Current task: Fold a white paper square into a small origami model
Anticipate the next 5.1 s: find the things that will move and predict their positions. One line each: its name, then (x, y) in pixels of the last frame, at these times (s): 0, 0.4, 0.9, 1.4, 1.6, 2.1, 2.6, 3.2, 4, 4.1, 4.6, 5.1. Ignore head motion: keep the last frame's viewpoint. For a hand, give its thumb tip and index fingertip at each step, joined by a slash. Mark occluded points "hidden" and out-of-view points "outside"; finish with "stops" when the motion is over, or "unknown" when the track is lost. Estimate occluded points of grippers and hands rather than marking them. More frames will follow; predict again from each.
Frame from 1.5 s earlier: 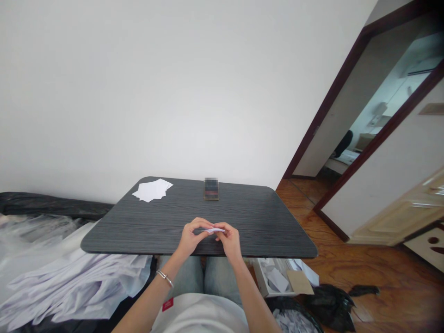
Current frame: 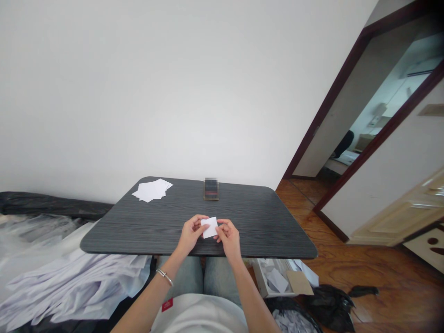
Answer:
left hand: (209, 225)/(208, 220) (208, 224)/(209, 220) (209, 224)/(213, 219) (210, 228)/(214, 217) (211, 229)/(213, 218) (210, 228)/(210, 222) (208, 225)/(208, 223) (207, 224)/(207, 221) (208, 225)/(211, 222) (210, 228)/(210, 223) (210, 227)/(209, 224) (207, 223)/(204, 231)
right hand: (217, 227)/(218, 222) (213, 229)/(214, 230) (219, 224)/(219, 230) (222, 223)/(219, 229) (221, 223)/(219, 229) (219, 225)/(217, 230) (214, 229)/(216, 228) (213, 229)/(214, 226) (218, 226)/(215, 232) stops

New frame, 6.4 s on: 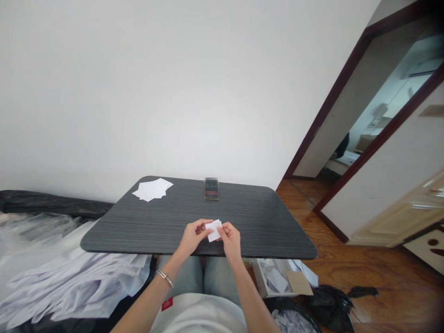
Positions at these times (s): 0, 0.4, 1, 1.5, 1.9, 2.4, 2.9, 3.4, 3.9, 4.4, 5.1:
left hand: (213, 231)/(214, 223) (212, 229)/(211, 227) (212, 230)/(213, 227) (212, 232)/(214, 229) (213, 233)/(213, 233) (213, 232)/(215, 232) (206, 222)/(210, 223) (212, 232)/(211, 235) (213, 236)/(213, 234) (214, 233)/(211, 237) (213, 233)/(211, 233)

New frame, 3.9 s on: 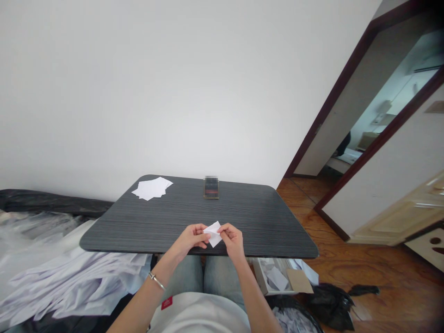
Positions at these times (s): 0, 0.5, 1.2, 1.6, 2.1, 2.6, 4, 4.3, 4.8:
left hand: (213, 235)/(213, 234) (213, 233)/(210, 237) (213, 232)/(211, 232) (209, 228)/(208, 234) (209, 227)/(209, 233) (210, 236)/(209, 236) (211, 228)/(206, 236) stops
right hand: (220, 231)/(219, 234) (220, 231)/(219, 234) (219, 225)/(218, 230) (219, 225)/(218, 231) (219, 226)/(218, 232) (218, 226)/(218, 232) (217, 226)/(215, 223) (218, 226)/(215, 229) (218, 227)/(219, 234)

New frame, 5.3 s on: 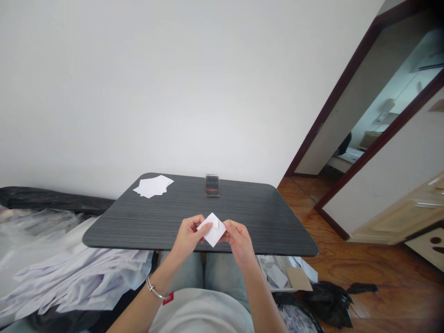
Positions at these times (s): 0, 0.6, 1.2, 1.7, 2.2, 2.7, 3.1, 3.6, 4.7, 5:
left hand: (213, 224)/(206, 233) (217, 227)/(204, 236) (217, 226)/(208, 236) (216, 225)/(211, 232) (218, 223)/(210, 232) (215, 226)/(208, 232) (218, 229)/(212, 238) (212, 228)/(213, 238) (215, 229)/(211, 234) (212, 224)/(211, 233)
right hand: (226, 222)/(218, 231) (221, 225)/(220, 235) (218, 229)/(219, 236) (216, 229)/(218, 237) (214, 230)/(216, 238) (221, 225)/(221, 232) stops

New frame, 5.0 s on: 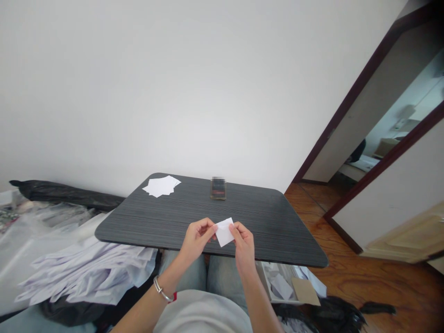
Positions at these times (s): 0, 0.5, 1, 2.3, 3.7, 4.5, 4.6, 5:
folded white paper square: (224, 232) (225, 232) (221, 223) (223, 224) stops
left hand: (219, 226)/(218, 234) (219, 236)/(222, 231) (215, 228)/(216, 225) (218, 229)/(215, 234) (223, 228)/(221, 225) (223, 225)/(222, 222) stops
right hand: (231, 225)/(229, 235) (229, 224)/(228, 233) (219, 237)/(221, 230) (227, 230)/(227, 232) (228, 227)/(229, 234) (229, 226)/(229, 230) (228, 226)/(229, 230) (229, 226)/(236, 218)

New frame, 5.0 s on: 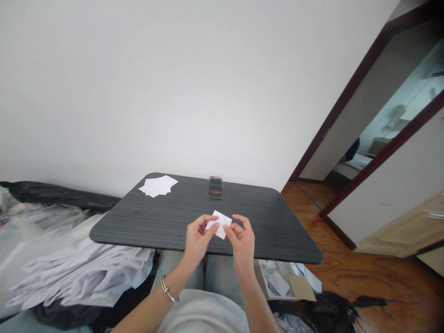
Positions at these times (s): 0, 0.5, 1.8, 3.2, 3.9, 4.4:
right hand: (225, 225)/(232, 217) (226, 227)/(227, 226) (227, 225)/(233, 223) (223, 229)/(228, 216) (222, 229)/(228, 215) (221, 230)/(223, 216)

